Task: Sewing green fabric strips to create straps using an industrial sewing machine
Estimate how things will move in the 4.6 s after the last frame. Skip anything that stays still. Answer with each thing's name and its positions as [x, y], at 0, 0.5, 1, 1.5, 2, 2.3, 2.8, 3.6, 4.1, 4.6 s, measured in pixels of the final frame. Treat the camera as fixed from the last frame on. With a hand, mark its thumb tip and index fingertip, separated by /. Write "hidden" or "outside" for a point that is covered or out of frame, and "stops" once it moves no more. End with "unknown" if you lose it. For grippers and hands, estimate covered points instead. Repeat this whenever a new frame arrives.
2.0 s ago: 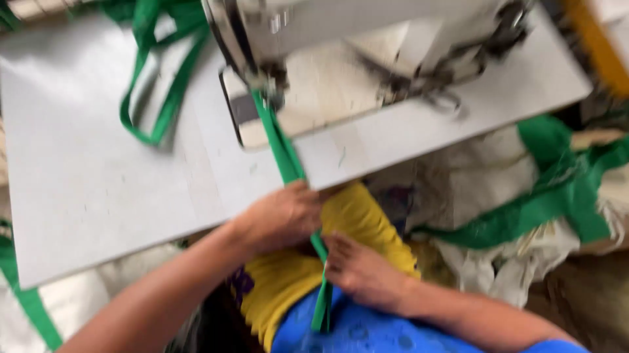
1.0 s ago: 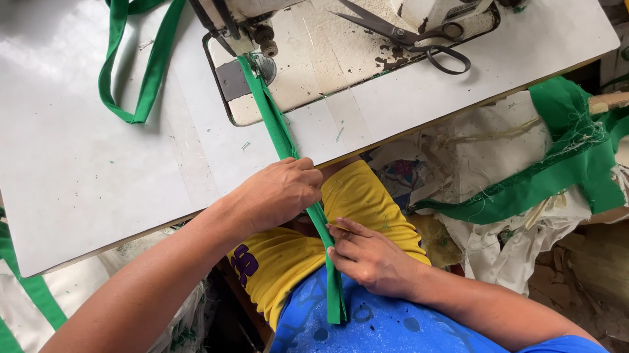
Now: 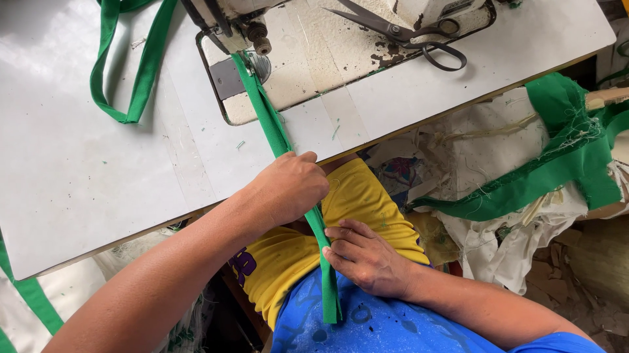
folded green fabric strip: [297, 175] [297, 175] [284, 179] [289, 183] [293, 184] [294, 183] [295, 184] [284, 175] stops
left hand: [298, 189]/[301, 200] [305, 194]/[301, 201] [306, 198]/[297, 208] [280, 154]/[280, 163] [277, 132]/[267, 141] [258, 129]/[263, 143] [266, 146]/[282, 149] [248, 109]/[265, 102] [256, 93]/[247, 106] [259, 110]/[255, 94]
right hand: [331, 256]/[326, 252] [331, 255]/[325, 251] [310, 263]/[309, 258] [313, 257]/[313, 254] [319, 252]/[320, 254] [315, 250]/[330, 258] [311, 253]/[321, 259] [308, 260]/[309, 258] [310, 260]/[311, 259] [306, 267]/[310, 263]

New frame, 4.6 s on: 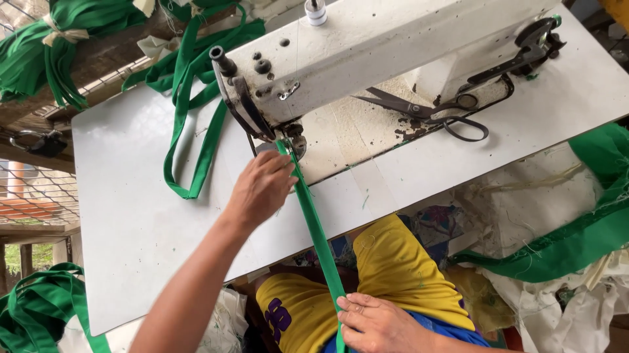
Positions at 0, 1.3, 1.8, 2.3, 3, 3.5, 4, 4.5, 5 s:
folded green fabric strip: [318, 237] [321, 241] [322, 241] [324, 242] [325, 248] [322, 237] [320, 240] [322, 239] [319, 234]
left hand: [297, 182]/[293, 169] [286, 161]/[283, 171] [289, 158]/[285, 171] [299, 195]/[309, 198] [308, 202]/[301, 183] [303, 193]/[295, 171] [301, 195]/[306, 182] [313, 213]/[299, 182] [296, 191]/[302, 178]
right hand: [343, 336]/[347, 331] [349, 337]/[350, 332] [350, 339]/[349, 331] [353, 335]/[352, 329] [351, 339]/[349, 333] [347, 310]/[342, 307] [342, 319]/[338, 311] [346, 320]/[342, 311] [341, 299]/[336, 295]

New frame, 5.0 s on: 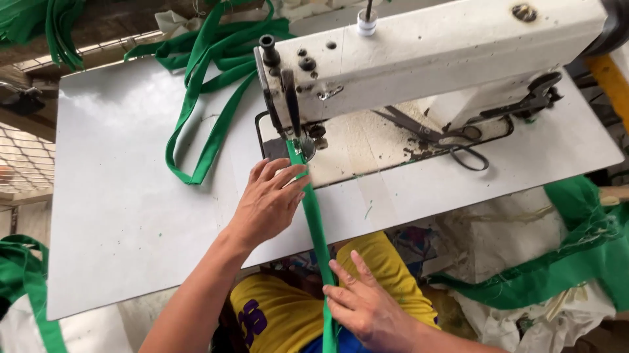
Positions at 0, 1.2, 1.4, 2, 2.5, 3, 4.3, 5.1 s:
folded green fabric strip: [318, 237] [318, 246] [316, 238] [316, 232] [312, 229] [308, 213] [304, 190] [304, 184]
left hand: [300, 191]/[309, 180] [317, 203]/[308, 185] [317, 199]/[308, 179] [304, 194]/[311, 199] [311, 200]/[306, 186] [310, 200]/[303, 177] [310, 205]/[303, 180] [309, 204]/[301, 175]
right hand: [334, 305]/[328, 301] [327, 312]/[321, 300] [328, 305]/[322, 296] [330, 282]/[323, 280] [325, 284]/[317, 279] [323, 263]/[315, 260] [316, 242]/[310, 238] [315, 219]/[310, 216]

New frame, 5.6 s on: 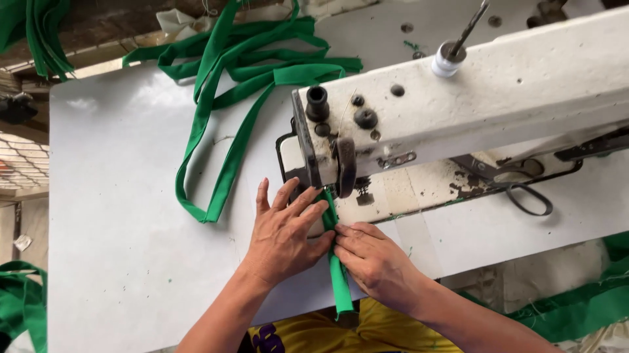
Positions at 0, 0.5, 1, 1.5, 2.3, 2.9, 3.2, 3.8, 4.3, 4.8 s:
folded green fabric strip: [330, 218] [326, 208] [327, 216] [326, 214] [327, 216] [327, 217] [326, 211] [327, 215] [328, 201] [334, 218]
left hand: [331, 232]/[324, 206] [305, 201]/[308, 183] [321, 257]/[331, 241] [327, 248]/[329, 244] [320, 259]/[333, 249] [319, 252]/[329, 247] [327, 254]/[340, 242] [310, 255]/[322, 259] [324, 223]/[323, 204] [323, 259]/[336, 261]
right hand: [341, 257]/[333, 246] [332, 225]/[331, 221] [334, 229]/[334, 224] [341, 229]/[330, 218] [340, 247]/[339, 232] [339, 260]/[335, 255] [352, 254]/[330, 247] [343, 246]/[345, 230] [335, 229]/[338, 207] [351, 258]/[345, 256]

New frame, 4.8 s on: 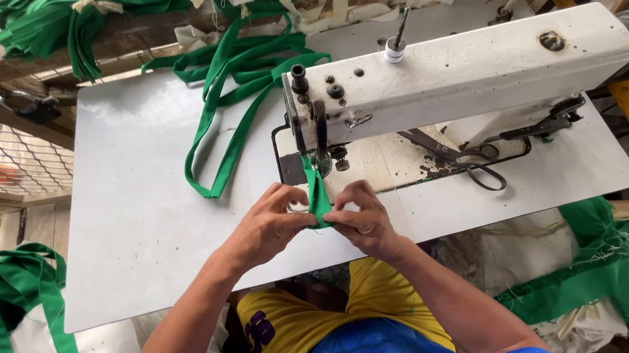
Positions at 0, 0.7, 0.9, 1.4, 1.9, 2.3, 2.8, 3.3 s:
folded green fabric strip: [316, 186] [305, 190] [304, 190] [304, 188] [292, 187] [292, 191] [311, 199] [313, 200]
left hand: [306, 221]/[317, 221] [304, 235]/[296, 228] [307, 235]/[297, 228] [300, 237]/[305, 230] [288, 225]/[265, 204] [290, 225]/[262, 199] [308, 196]/[310, 181] [313, 202]/[306, 183]
right hand: [330, 221]/[325, 219] [313, 236]/[308, 235] [310, 235]/[307, 236] [317, 239]/[309, 233] [290, 226]/[289, 233] [294, 221]/[295, 227] [314, 245]/[317, 248] [318, 250]/[325, 252]

